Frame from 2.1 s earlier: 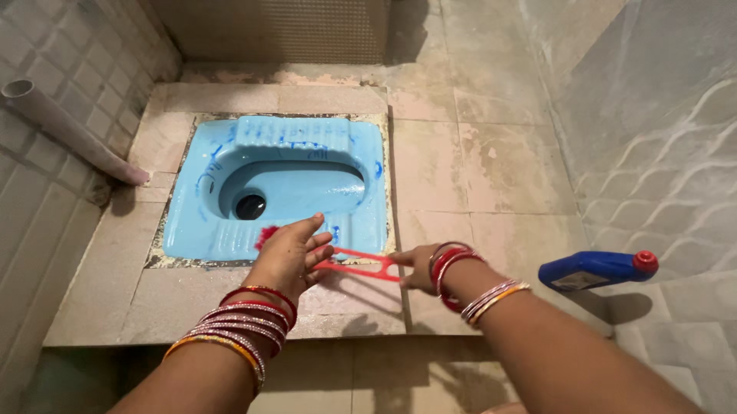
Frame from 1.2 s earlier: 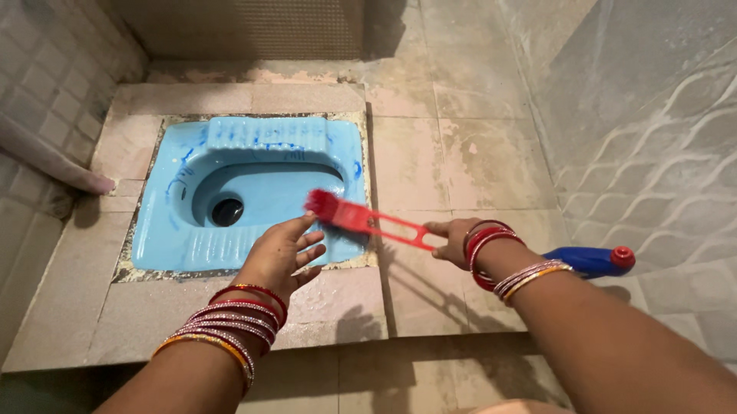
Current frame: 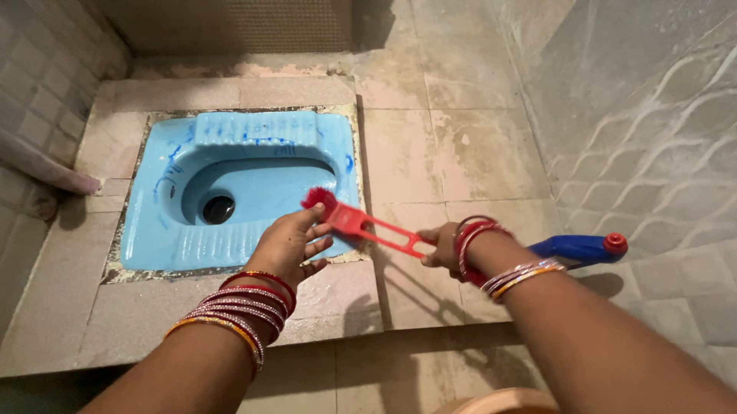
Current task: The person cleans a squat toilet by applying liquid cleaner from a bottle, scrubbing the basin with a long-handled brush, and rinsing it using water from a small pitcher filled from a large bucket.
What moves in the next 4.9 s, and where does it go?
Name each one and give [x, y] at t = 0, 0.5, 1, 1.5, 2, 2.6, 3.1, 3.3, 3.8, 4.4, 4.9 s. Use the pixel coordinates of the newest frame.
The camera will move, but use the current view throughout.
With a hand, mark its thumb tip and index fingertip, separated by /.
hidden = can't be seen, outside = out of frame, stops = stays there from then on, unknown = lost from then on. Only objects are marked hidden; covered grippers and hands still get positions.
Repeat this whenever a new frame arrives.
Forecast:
red long-handled toilet brush: [394, 237] [389, 251] [381, 252] [397, 255] [342, 251] [293, 262] [325, 248] [267, 257] [290, 246] [296, 239] [231, 241]
left hand: [319, 206]/[325, 213] [298, 212]/[304, 217] [280, 220]/[288, 225] [272, 228]/[280, 233] [257, 227]/[268, 233] [241, 228]/[251, 238] [224, 230]/[236, 237] [226, 230]/[235, 238] [188, 212]/[204, 223] [149, 206]/[166, 214] [137, 206]/[159, 216]
right hand: [428, 262]/[423, 234] [413, 279]/[413, 252] [416, 277]/[408, 246] [432, 279]/[419, 248] [380, 271]/[371, 242] [335, 282]/[328, 253] [366, 271]/[356, 242] [299, 280]/[294, 250] [330, 267]/[326, 238] [330, 258]/[327, 231] [268, 261]/[268, 235]

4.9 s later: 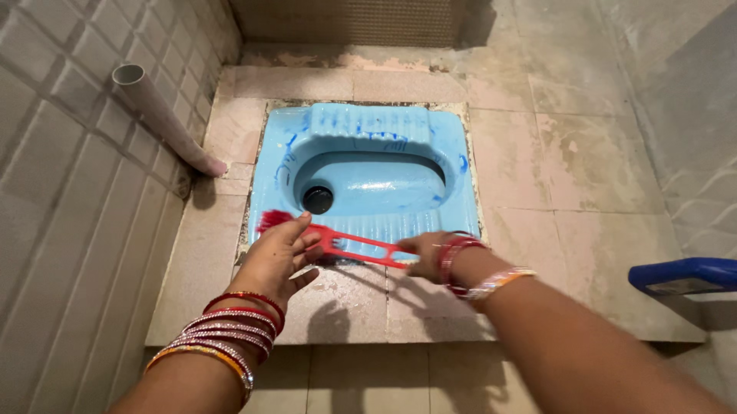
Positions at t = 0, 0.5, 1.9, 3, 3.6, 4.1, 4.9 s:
red long-handled toilet brush: [363, 250] [365, 240] [472, 275] [519, 246] [525, 227] [533, 232] [516, 191]
left hand: [307, 215]/[313, 223] [330, 215]/[331, 222] [435, 227]/[427, 232] [463, 220]/[445, 225] [475, 217]/[459, 224] [480, 198]/[468, 206] [466, 153]/[454, 164]
right hand: [404, 274]/[395, 246] [397, 267]/[391, 235] [516, 309]/[501, 276] [567, 279]/[554, 247] [560, 259]/[554, 226] [567, 262]/[558, 226] [545, 219]/[538, 190]

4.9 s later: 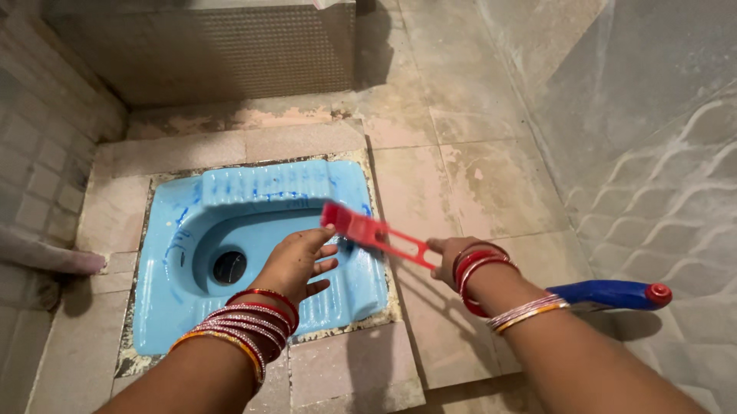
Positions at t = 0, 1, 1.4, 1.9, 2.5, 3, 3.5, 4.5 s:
red long-handled toilet brush: [405, 246] [379, 220] [382, 212] [396, 219] [407, 232] [401, 204] [318, 201] [204, 230]
left hand: [331, 228]/[330, 233] [315, 200]/[316, 209] [303, 197]/[305, 207] [326, 188]/[328, 199] [345, 186]/[347, 198] [322, 174]/[319, 186] [275, 179]/[279, 189] [132, 187]/[148, 199]
right hand: [434, 275]/[428, 241] [402, 250]/[408, 224] [401, 238]/[405, 215] [422, 244]/[422, 215] [443, 253]/[436, 227] [424, 225]/[428, 206] [343, 227]/[345, 204] [239, 250]/[243, 226]

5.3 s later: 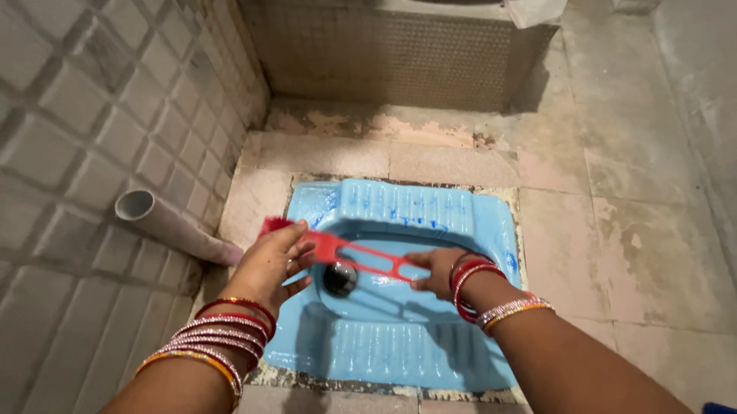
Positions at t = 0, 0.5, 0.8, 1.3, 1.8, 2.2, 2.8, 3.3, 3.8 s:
red long-handled toilet brush: [371, 261] [363, 274] [373, 247] [353, 270] [341, 283] [318, 272] [295, 227] [294, 250] [298, 284]
left hand: [302, 223]/[308, 231] [300, 234]/[304, 241] [296, 242]/[296, 244] [277, 245]/[286, 250] [261, 249]/[269, 251] [225, 238]/[238, 242] [188, 242]/[203, 244] [192, 242]/[207, 245] [199, 243]/[215, 246]
right hand: [411, 285]/[406, 253] [407, 300]/[401, 268] [403, 281]/[407, 249] [378, 301]/[384, 269] [331, 296]/[335, 308] [312, 244]/[310, 265] [298, 203]/[290, 222] [283, 238]/[287, 261] [281, 272]/[294, 284]

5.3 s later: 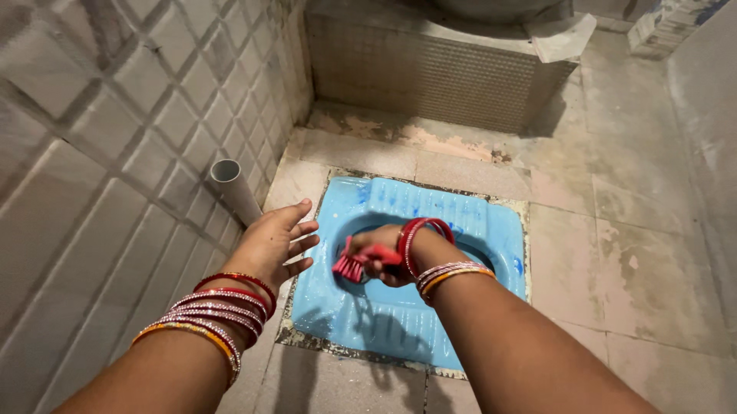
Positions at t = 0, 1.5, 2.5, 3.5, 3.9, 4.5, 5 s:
red long-handled toilet brush: [364, 258] [402, 250] [481, 243] [505, 239] [534, 254] [467, 233] [455, 236]
left hand: [306, 203]/[306, 212] [359, 247]/[353, 248] [439, 231]/[424, 236] [468, 236]/[450, 239] [461, 229]/[450, 234] [433, 214]/[427, 222] [417, 200]/[409, 207]
right hand: [346, 249]/[353, 262] [428, 284]/[427, 252] [510, 281]/[507, 249] [535, 265]/[522, 234] [572, 273]/[541, 242] [491, 243]/[460, 221] [482, 254]/[456, 232]

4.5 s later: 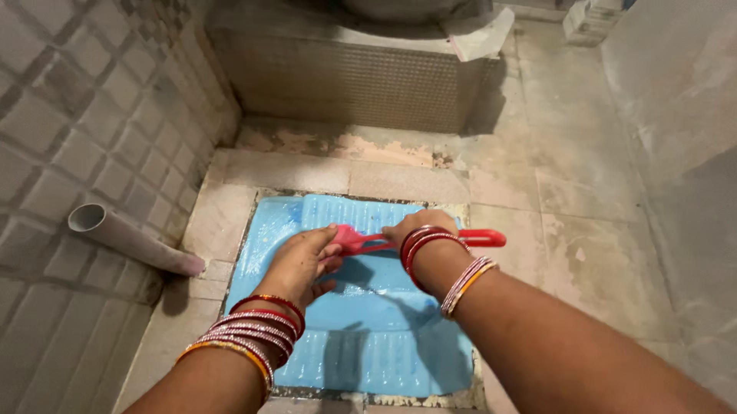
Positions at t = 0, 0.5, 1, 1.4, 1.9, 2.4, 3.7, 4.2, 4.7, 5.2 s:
red long-handled toilet brush: [386, 241] [375, 245] [394, 254] [433, 260] [415, 254] [396, 228] [464, 273] [455, 268] [442, 261] [476, 274]
left hand: [334, 228]/[337, 236] [317, 214]/[319, 221] [318, 216]/[317, 223] [330, 220]/[327, 227] [338, 219]/[338, 224] [331, 208]/[331, 213] [379, 227]/[376, 234] [418, 242]/[413, 247] [447, 241]/[440, 246] [450, 246]/[446, 251]
right hand: [410, 249]/[379, 229] [404, 262]/[379, 241] [392, 272]/[369, 248] [434, 268]/[408, 244] [441, 258]/[425, 244] [422, 255]/[417, 222] [498, 299]/[491, 269] [484, 290]/[479, 263] [455, 282]/[453, 253] [510, 302]/[502, 273]

